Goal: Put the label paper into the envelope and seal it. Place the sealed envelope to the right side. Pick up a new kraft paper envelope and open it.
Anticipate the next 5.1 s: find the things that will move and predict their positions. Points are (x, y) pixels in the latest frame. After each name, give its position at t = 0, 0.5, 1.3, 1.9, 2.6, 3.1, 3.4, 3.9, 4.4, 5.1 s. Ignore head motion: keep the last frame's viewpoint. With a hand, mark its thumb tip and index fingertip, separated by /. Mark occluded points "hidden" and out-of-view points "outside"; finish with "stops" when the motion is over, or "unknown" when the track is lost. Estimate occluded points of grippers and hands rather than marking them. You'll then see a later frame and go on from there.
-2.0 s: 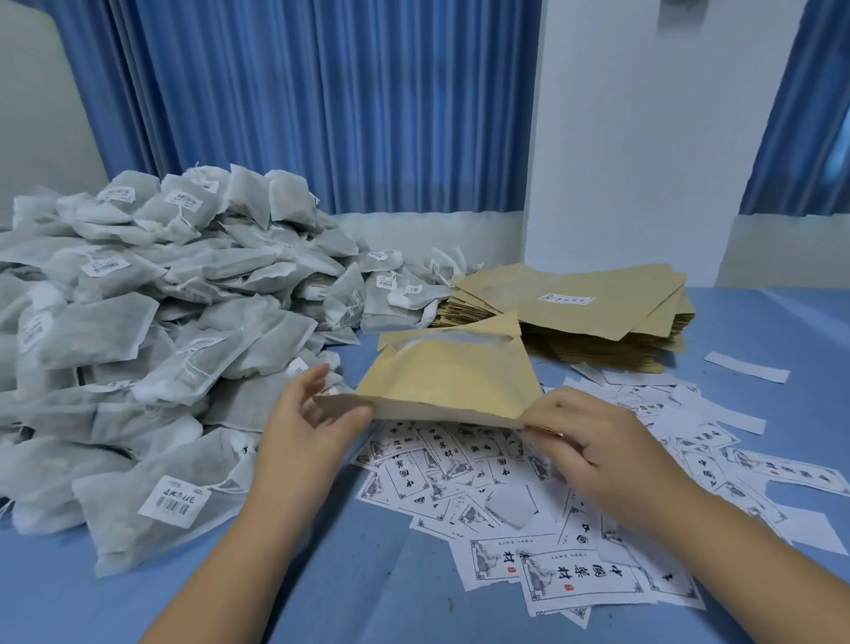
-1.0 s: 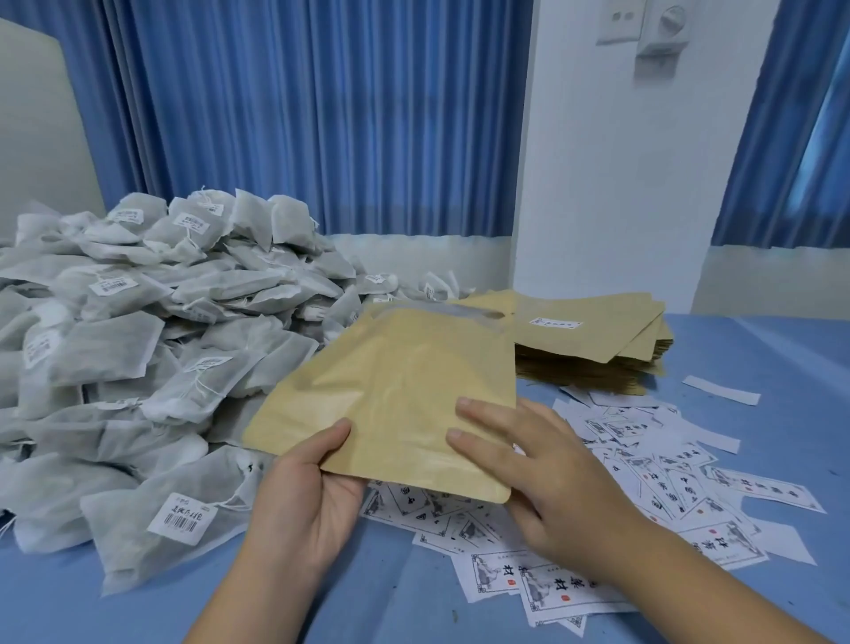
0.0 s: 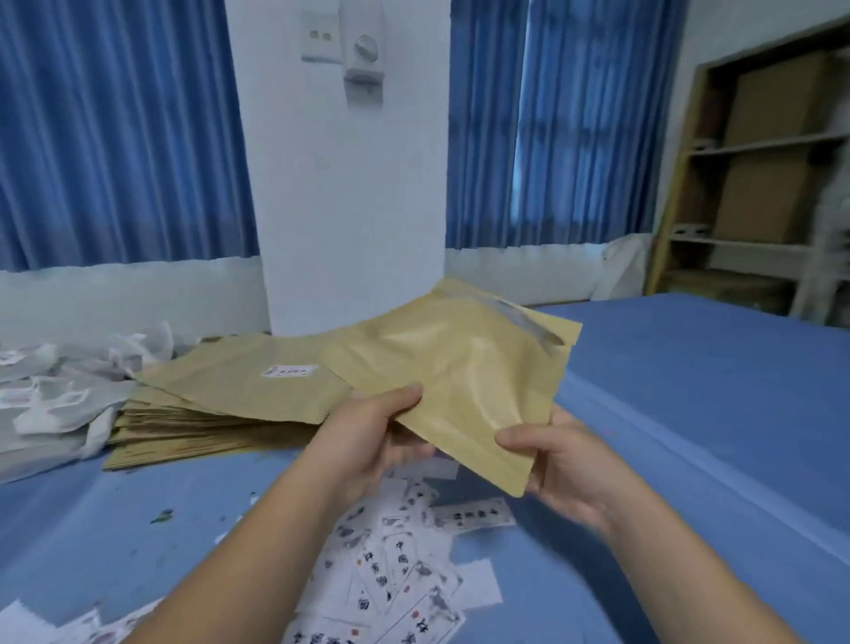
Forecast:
kraft paper envelope with window: (458, 372) (686, 305) (530, 366) (530, 366) (530, 366) (530, 366) (530, 366) hidden hidden hidden
kraft paper envelope with white sticker: (259, 376) (259, 376) (259, 376) (259, 376) (113, 411) outside (4, 482) (28, 462) outside outside
left hand: (419, 388)/(425, 379) (588, 363)/(588, 358) (470, 393)/(477, 389) (145, 485)/(164, 469) (173, 487)/(192, 473) (170, 481)/(187, 455) (133, 509)/(147, 480) (73, 437)/(183, 425) (140, 444)/(186, 429) (154, 450)/(191, 437)
right hand: (493, 441)/(478, 399) (684, 345)/(679, 340) (543, 389)/(539, 387) (359, 379)/(357, 405) (319, 414)/(304, 429) (162, 529)/(203, 551) (236, 505)/(228, 463) (300, 501)/(273, 486) (117, 516)/(142, 470) (127, 475)/(153, 465)

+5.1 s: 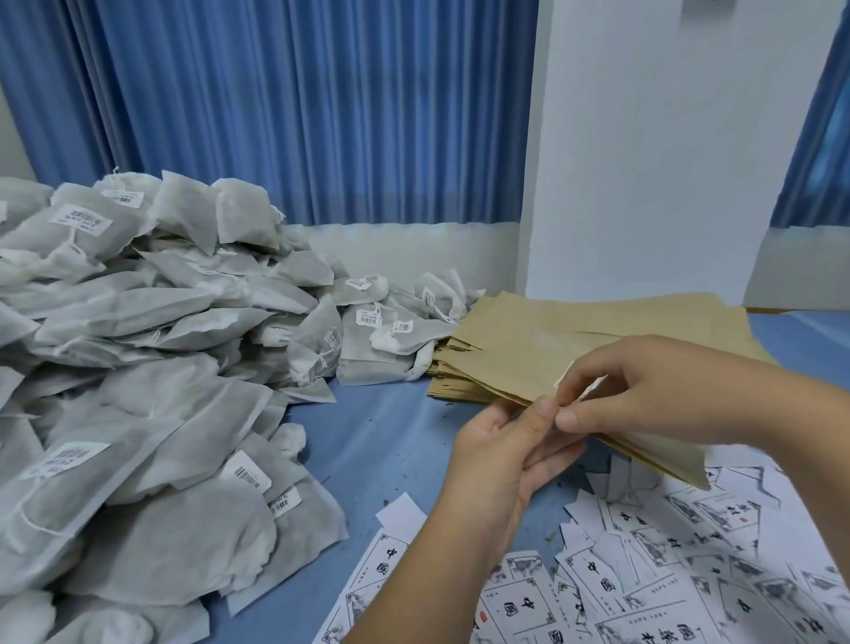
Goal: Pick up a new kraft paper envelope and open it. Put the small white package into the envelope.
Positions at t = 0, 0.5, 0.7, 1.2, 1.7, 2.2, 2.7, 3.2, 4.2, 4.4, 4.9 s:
kraft paper envelope with white sticker: (584, 376) (571, 356) (565, 357) (562, 370) (560, 371) (565, 365) (557, 371) (568, 362) (566, 369) (564, 369) (572, 365)
left hand: (558, 401)/(554, 393) (542, 414)/(551, 391) (554, 414)/(557, 381) (546, 435)/(555, 380) (525, 417)/(538, 385) (518, 405)/(531, 400) (524, 425)/(528, 428) (507, 388)/(497, 385) (219, 417)/(202, 392) (232, 406)/(220, 395) (234, 360)/(238, 336)
right hand: (545, 421)/(548, 416) (543, 398)/(559, 412) (539, 398)/(554, 409) (544, 378)/(559, 392) (523, 404)/(533, 406) (533, 405)/(535, 418) (578, 338)/(560, 348) (573, 346)/(551, 353) (572, 364)/(548, 372) (566, 364)/(542, 366) (578, 358)/(553, 358)

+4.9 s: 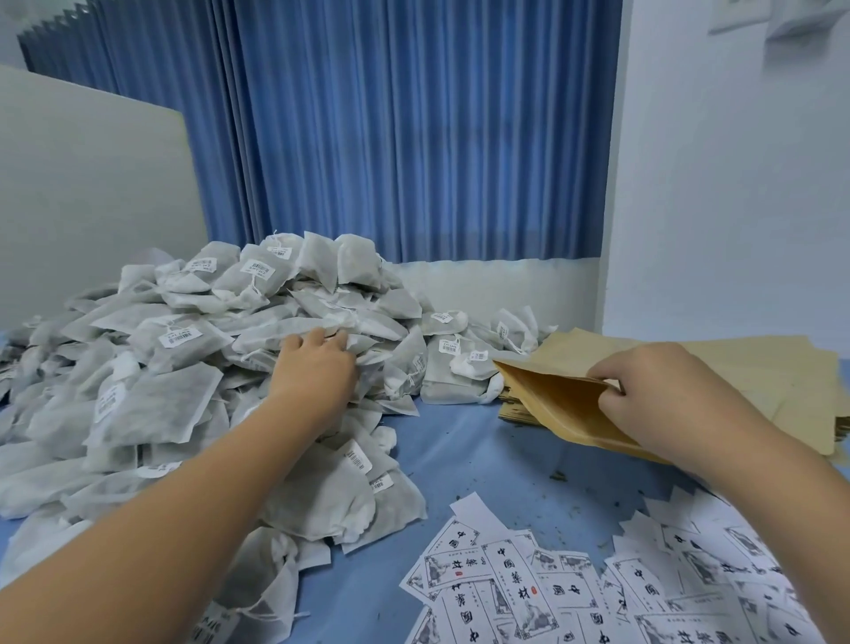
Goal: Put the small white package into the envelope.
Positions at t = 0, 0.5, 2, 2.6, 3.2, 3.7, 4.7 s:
kraft paper envelope with white sticker: (631, 397) (642, 392) (664, 402) (658, 403) (650, 399) (627, 395) (615, 400)
small white sachet: (329, 347) (473, 416) (597, 424) (611, 403) (620, 412) (615, 399) (583, 407)
left hand: (349, 373)/(352, 355) (475, 427)/(478, 418) (614, 447)/(595, 399) (611, 407)/(581, 414) (611, 395)/(597, 409) (603, 420)/(601, 432) (284, 380)/(297, 337)
right hand: (624, 386)/(604, 387) (637, 377)/(620, 377) (635, 379)/(600, 379) (637, 379)/(610, 379) (631, 372)/(605, 379) (627, 363)/(594, 367) (605, 390)/(571, 378)

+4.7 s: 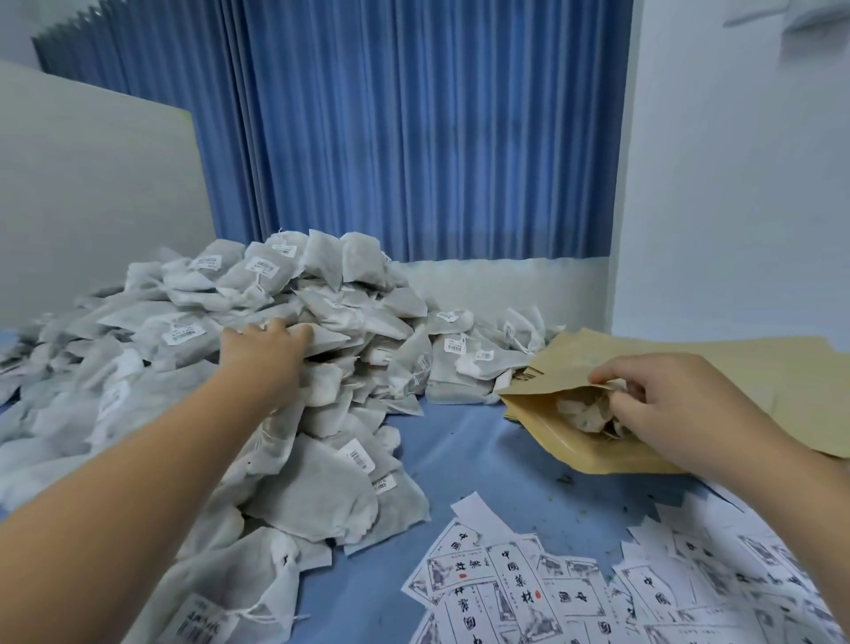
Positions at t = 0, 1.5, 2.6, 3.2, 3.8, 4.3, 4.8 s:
kraft paper envelope with white sticker: (624, 402) (656, 399) (656, 406) (639, 407) (639, 406) (656, 391) (660, 392)
small white sachet: (290, 340) (614, 406) (639, 415) (616, 440) (618, 439) (655, 407) hidden
small white sachet: (316, 491) (316, 491) (316, 491) (349, 479) (374, 476) (635, 433) (672, 420)
left hand: (287, 379)/(300, 336) (615, 422)/(617, 369) (607, 402)/(601, 398) (397, 528)/(418, 457) (385, 466)/(392, 464) (608, 437)/(612, 427) (655, 412)/(650, 406)
right hand: (615, 391)/(579, 379) (645, 369)/(610, 365) (637, 361)/(612, 376) (618, 385)/(584, 382) (625, 387)/(588, 383) (629, 361)/(592, 362) (647, 341)/(609, 338)

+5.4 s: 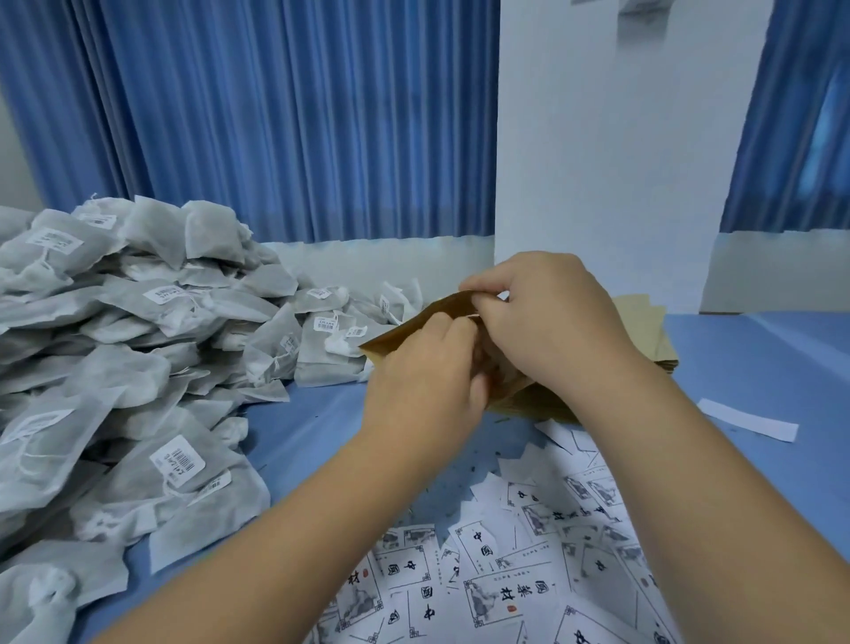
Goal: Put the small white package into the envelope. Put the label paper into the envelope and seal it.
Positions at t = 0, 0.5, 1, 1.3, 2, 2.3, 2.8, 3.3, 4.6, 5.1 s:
kraft paper envelope with white sticker: (498, 345) (504, 357) (494, 357) (488, 357) (487, 358) (488, 359) (487, 358) (493, 358) (510, 354) (509, 352)
small white sachet: (494, 361) (493, 367) (481, 368) (476, 368) (474, 368) (475, 368) (473, 367) (476, 366) (521, 366) (525, 364)
printed white label paper: hidden (488, 501) (488, 501) (488, 502) (470, 499) (466, 501) (468, 479) (474, 420) hidden hidden
left hand: (489, 360)/(475, 353) (506, 508)/(484, 489) (511, 526)/(493, 513) (510, 518)/(492, 531) (441, 483)/(445, 483) (444, 496)/(452, 490) (444, 464)/(434, 475) (419, 415)/(438, 414) (475, 386)/(487, 372) (484, 384)/(486, 383)
right hand: (484, 290)/(453, 296) (502, 314)/(467, 310) (499, 315)/(461, 310) (500, 316)/(459, 309) (498, 317)/(461, 311) (500, 318)/(462, 311) (498, 317)/(464, 311) (501, 315)/(465, 311) (503, 306)/(463, 305) (508, 304)/(464, 300)

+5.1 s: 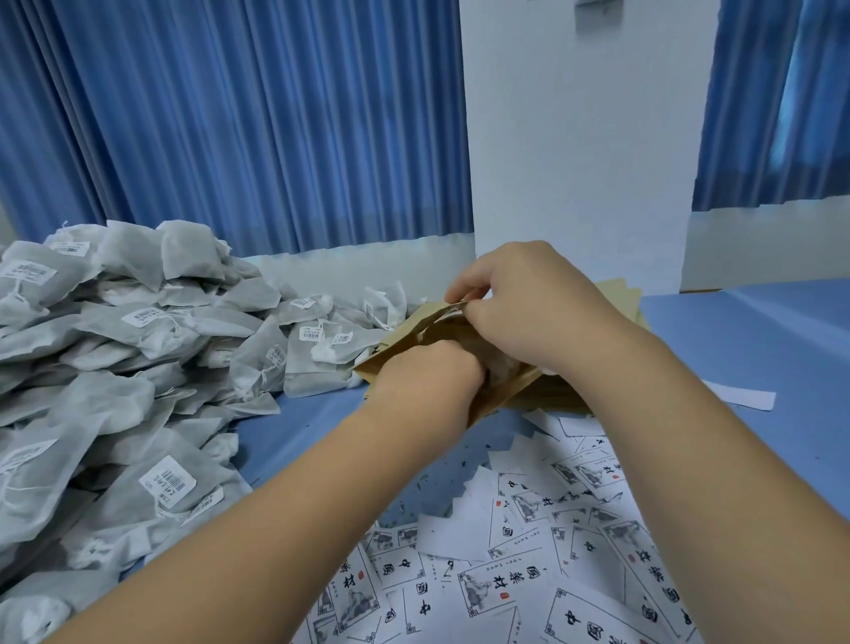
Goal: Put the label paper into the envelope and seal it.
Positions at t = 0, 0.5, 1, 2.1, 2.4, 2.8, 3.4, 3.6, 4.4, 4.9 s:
kraft paper envelope with white sticker: (485, 345) (478, 352) (478, 356) (273, 464) (261, 550) (335, 522) (308, 538) (296, 550) (327, 535) (328, 534)
small white sachet: (494, 356) (475, 358) (456, 360) (304, 493) (280, 567) (322, 548) (324, 581) (325, 593) hidden hidden
printed white label paper: hidden hidden (443, 395) (278, 537) (273, 641) (269, 629) (265, 614) (276, 626) hidden hidden
left hand: (466, 379)/(468, 378) (470, 373)/(476, 367) (382, 417)/(390, 377) (223, 515)/(151, 384) (240, 508)/(287, 464) (285, 504)/(319, 454) (249, 567)/(301, 470) (236, 600)/(305, 512) outside/(359, 613) outside/(333, 639)
right hand: (479, 299)/(437, 298) (463, 299)/(425, 299) (474, 316)/(429, 307) (344, 451)/(293, 430) (307, 518)/(280, 477) (340, 603)/(312, 560) outside/(293, 618) (402, 633)/(367, 565) outside/(361, 597) outside

